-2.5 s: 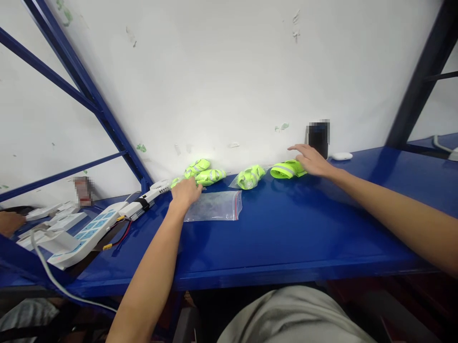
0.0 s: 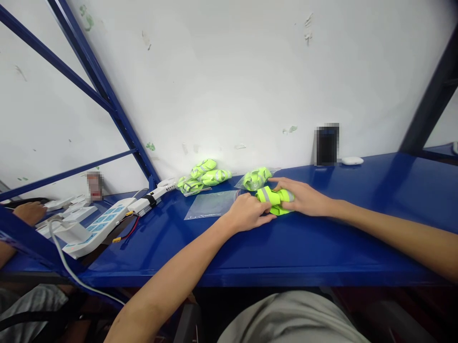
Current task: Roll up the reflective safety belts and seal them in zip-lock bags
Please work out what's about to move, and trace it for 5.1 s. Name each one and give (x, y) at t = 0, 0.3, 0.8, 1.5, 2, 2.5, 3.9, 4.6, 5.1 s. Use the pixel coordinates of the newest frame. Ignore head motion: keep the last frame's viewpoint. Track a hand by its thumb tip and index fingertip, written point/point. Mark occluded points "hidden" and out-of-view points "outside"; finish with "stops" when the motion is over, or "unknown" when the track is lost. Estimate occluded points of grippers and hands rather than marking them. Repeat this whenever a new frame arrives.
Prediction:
neon reflective safety belt: (275, 199) (275, 201) (280, 203) (299, 176) (289, 168) (296, 165) stops
clear zip-lock bag: (211, 205) (211, 205) (211, 205) (187, 213) (177, 208) stops
neon reflective safety belt: (256, 178) (256, 178) (256, 178) (256, 178) (256, 178) (256, 178) (238, 188) (238, 188) (239, 185)
clear zip-lock bag: (254, 179) (254, 179) (254, 179) (254, 179) (254, 179) (254, 179) (244, 191) stops
left hand: (274, 216)/(263, 214) (269, 206)/(266, 195) (278, 208)/(279, 191) (238, 196)/(231, 197) (222, 192)/(217, 191) (246, 191)/(248, 180) (261, 199)/(255, 201) (257, 199)/(253, 203) (257, 198)/(256, 203)
right hand: (282, 205)/(273, 195) (281, 207)/(265, 189) (281, 217)/(269, 191) (299, 181)/(294, 172) (293, 172)/(292, 162) (273, 184)/(266, 166) (257, 193)/(257, 202) stops

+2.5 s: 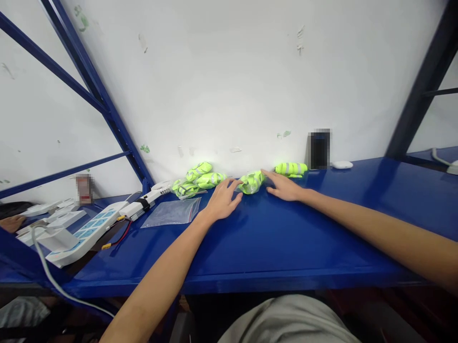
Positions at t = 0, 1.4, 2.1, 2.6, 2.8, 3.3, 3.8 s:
neon reflective safety belt: (251, 182) (234, 192) (233, 191) (235, 189) (244, 191) (242, 191) (247, 197)
clear zip-lock bag: (250, 183) (239, 195) (239, 195) (240, 195) (245, 193) (245, 193) (250, 198)
left hand: (242, 194)/(244, 183) (256, 202)/(251, 204) (253, 202)/(248, 206) (253, 201)/(252, 206) (244, 188)/(243, 196) (235, 186)/(235, 179) (240, 191)/(239, 184)
right hand: (268, 187)/(262, 169) (253, 196)/(253, 205) (253, 196)/(254, 202) (254, 197)/(256, 203) (256, 194)/(262, 199) (259, 194)/(257, 193) (253, 203)/(254, 193)

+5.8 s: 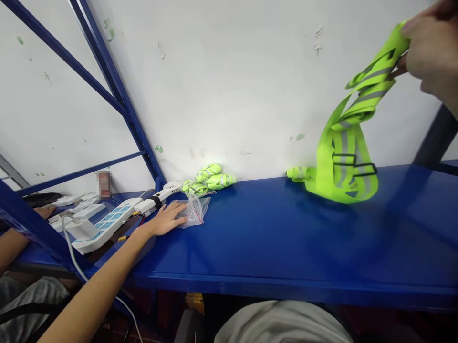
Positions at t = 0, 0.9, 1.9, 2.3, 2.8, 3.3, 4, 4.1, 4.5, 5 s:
clear zip-lock bag: (192, 212) hidden (187, 202) (181, 200) (180, 208) (180, 211) (180, 216) stops
clear zip-lock bag: (222, 181) (222, 181) (222, 181) (222, 181) (222, 181) (222, 181) (222, 181) (222, 181) (222, 183) (234, 188)

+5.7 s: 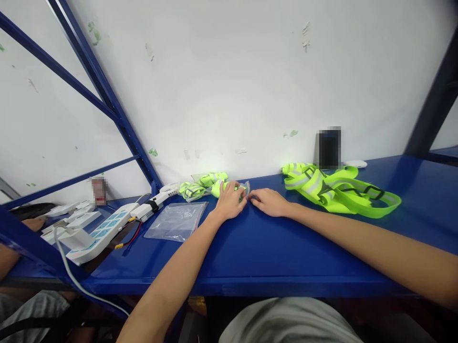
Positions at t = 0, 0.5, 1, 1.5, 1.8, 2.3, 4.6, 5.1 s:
neon reflective safety belt: (225, 189) (224, 189) (224, 189) (224, 188) (224, 188) (229, 192) (260, 180) (260, 180)
clear zip-lock bag: (233, 190) (234, 191) (234, 191) (234, 191) (235, 191) (237, 194) (206, 173) (211, 169)
left hand: (246, 197)/(243, 198) (245, 197)/(243, 199) (243, 200)/(242, 201) (243, 200)/(241, 202) (243, 199)/(242, 202) (235, 182)/(236, 183) (187, 170)/(183, 165) (188, 169)/(199, 173)
right hand: (253, 200)/(249, 200) (255, 201)/(248, 200) (254, 204)/(244, 201) (254, 204)/(243, 202) (253, 205)/(245, 204) (252, 205)/(250, 206) (232, 150)/(235, 154) (226, 166)/(222, 167)

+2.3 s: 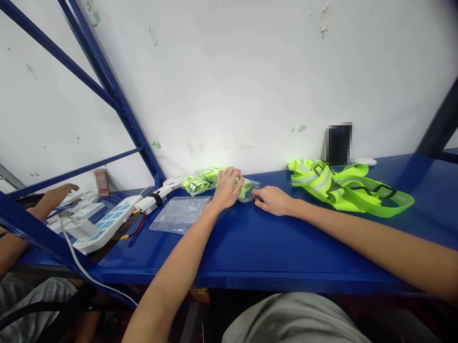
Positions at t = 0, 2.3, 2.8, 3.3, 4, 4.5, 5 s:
neon reflective safety belt: (235, 187) (280, 171) stops
clear zip-lock bag: (242, 189) (211, 167) (217, 163) (217, 166) (221, 169) (218, 169) (198, 181)
left hand: (240, 176)/(241, 178) (191, 163)/(187, 158) (192, 163)/(203, 166) unknown
right hand: (256, 200)/(254, 202) (239, 144)/(241, 148) (232, 160)/(228, 161) (235, 159)/(232, 162) (243, 158)/(240, 164) (239, 153)/(239, 158) (220, 166)/(221, 169)

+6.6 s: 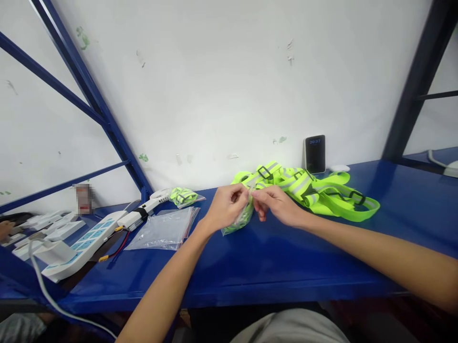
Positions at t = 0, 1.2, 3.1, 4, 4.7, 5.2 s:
neon reflective safety belt: (238, 215) (244, 208) (239, 154) (236, 181) stops
clear zip-lock bag: (239, 212) (252, 206) (157, 212) (167, 232) (163, 227) (163, 227)
neon reflective safety belt: (184, 197) (184, 197) (184, 197) (179, 199) (224, 213) (230, 224)
clear zip-lock bag: (186, 198) (186, 198) (186, 198) (181, 200) (227, 212) (235, 224)
left hand: (249, 193)/(245, 203) (234, 193)/(235, 197) (138, 205)/(134, 195) (184, 230)/(180, 218) (189, 186)/(191, 201) (257, 206)/(243, 215)
right hand: (250, 193)/(258, 212) (255, 208)/(260, 202) (249, 111)/(247, 106) (187, 205)/(188, 201) (238, 197)/(247, 208) (244, 217)/(247, 221)

